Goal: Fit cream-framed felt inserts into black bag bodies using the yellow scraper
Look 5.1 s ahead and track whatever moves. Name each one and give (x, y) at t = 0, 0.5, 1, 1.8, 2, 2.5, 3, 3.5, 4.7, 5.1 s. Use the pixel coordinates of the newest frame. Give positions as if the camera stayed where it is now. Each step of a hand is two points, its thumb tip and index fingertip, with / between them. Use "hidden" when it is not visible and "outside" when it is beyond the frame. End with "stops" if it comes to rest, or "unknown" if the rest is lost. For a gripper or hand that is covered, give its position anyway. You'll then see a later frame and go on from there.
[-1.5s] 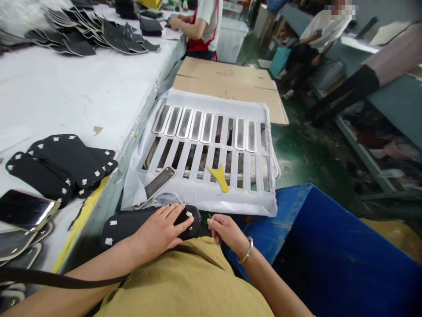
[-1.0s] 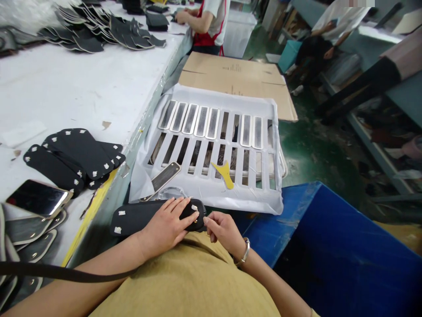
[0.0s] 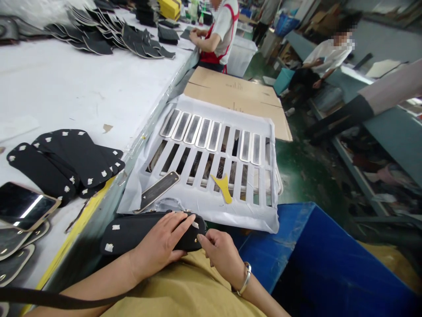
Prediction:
left hand: (179, 244)/(194, 220) (181, 248)/(196, 225) (188, 254)/(198, 234) (159, 252)/(170, 217) (153, 255)/(165, 219) (156, 255)/(166, 221) (157, 248)/(166, 218) (157, 247)/(167, 216) (151, 250)/(161, 220) (150, 251)/(159, 221)
right hand: (201, 235)/(207, 249) (200, 236)/(207, 249) (201, 238)/(211, 247) (196, 243)/(198, 214) (185, 255)/(180, 217) (186, 252)/(182, 219) (186, 248)/(181, 218) (184, 248)/(181, 217) (181, 249)/(185, 216) (173, 250)/(169, 221)

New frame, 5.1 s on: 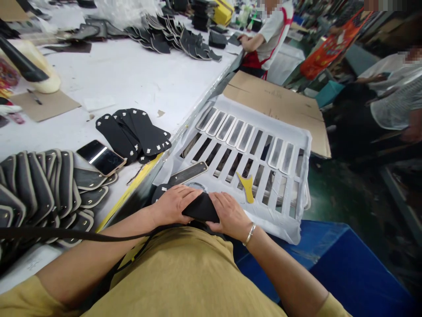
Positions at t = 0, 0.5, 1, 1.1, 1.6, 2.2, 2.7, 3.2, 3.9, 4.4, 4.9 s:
left hand: (191, 216)/(201, 194) (197, 221)/(203, 194) (199, 218)/(207, 193) (201, 218)/(207, 193) (202, 213)/(207, 196) (200, 215)/(209, 191) (197, 215)/(205, 194) (194, 217)/(203, 193) (199, 216)/(205, 193) (215, 223)/(224, 198) (219, 222)/(228, 210)
right hand: (209, 221)/(208, 196) (218, 221)/(225, 195) (217, 223)/(218, 195) (216, 225)/(217, 196) (216, 223)/(217, 197) (232, 211)/(237, 222) (217, 210)/(226, 222) (230, 213)/(239, 224) stops

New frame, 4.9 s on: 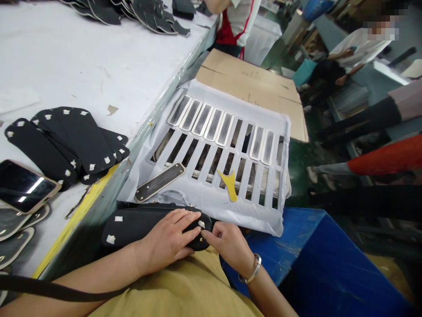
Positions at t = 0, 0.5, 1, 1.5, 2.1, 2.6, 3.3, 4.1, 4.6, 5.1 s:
left hand: (190, 248)/(200, 230) (191, 250)/(201, 235) (188, 248)/(201, 227) (183, 251)/(199, 219) (182, 247)/(199, 227) (185, 245)/(199, 223) (191, 249)/(202, 233) (161, 252)/(177, 216) (153, 254)/(165, 219) (150, 253)/(158, 215)
right hand: (206, 231)/(217, 242) (211, 236)/(216, 248) (208, 238)/(211, 250) (204, 241)/(212, 254) (208, 237)/(214, 249) (209, 234)/(212, 246) (212, 235)/(220, 246) (204, 243)/(214, 213) (179, 255)/(178, 217) (178, 249)/(176, 215)

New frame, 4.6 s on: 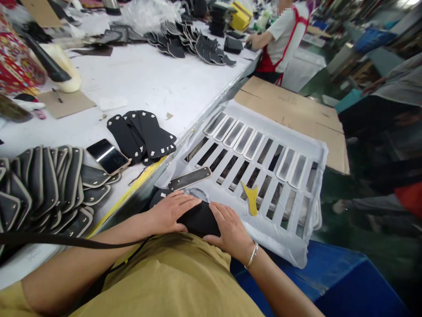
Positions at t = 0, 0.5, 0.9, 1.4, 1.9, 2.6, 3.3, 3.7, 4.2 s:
black bag body with studded panel: (190, 212) (192, 212) (191, 210) (186, 206) (183, 211) (182, 210) (179, 203) (182, 206) (188, 216)
left hand: (185, 229)/(200, 203) (183, 228)/(194, 200) (184, 223)/(196, 194) (162, 202)/(159, 179) (154, 199)/(152, 196) (151, 198)/(154, 194) (148, 186)/(160, 190) (158, 195)/(163, 190) (159, 198)/(163, 191)
right hand: (204, 238)/(208, 206) (205, 233)/(208, 205) (203, 230)/(206, 204) (190, 232)/(195, 199) (184, 234)/(183, 201) (164, 237)/(155, 208) (173, 215)/(169, 199) (180, 215)/(173, 201) (218, 237)/(213, 219)

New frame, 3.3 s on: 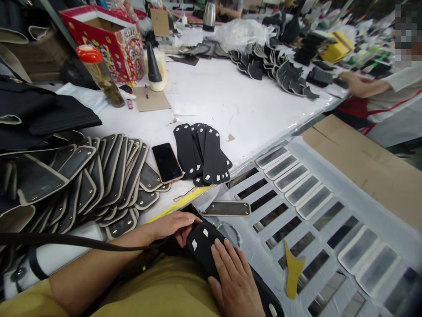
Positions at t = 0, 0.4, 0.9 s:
black bag body with studded panel: (224, 262) (226, 266) (229, 284)
left hand: (197, 221)/(203, 225) (203, 236)/(205, 227) (203, 240)/(204, 226)
right hand: (212, 272)/(212, 247) (220, 278)/(217, 253) outside/(263, 314)

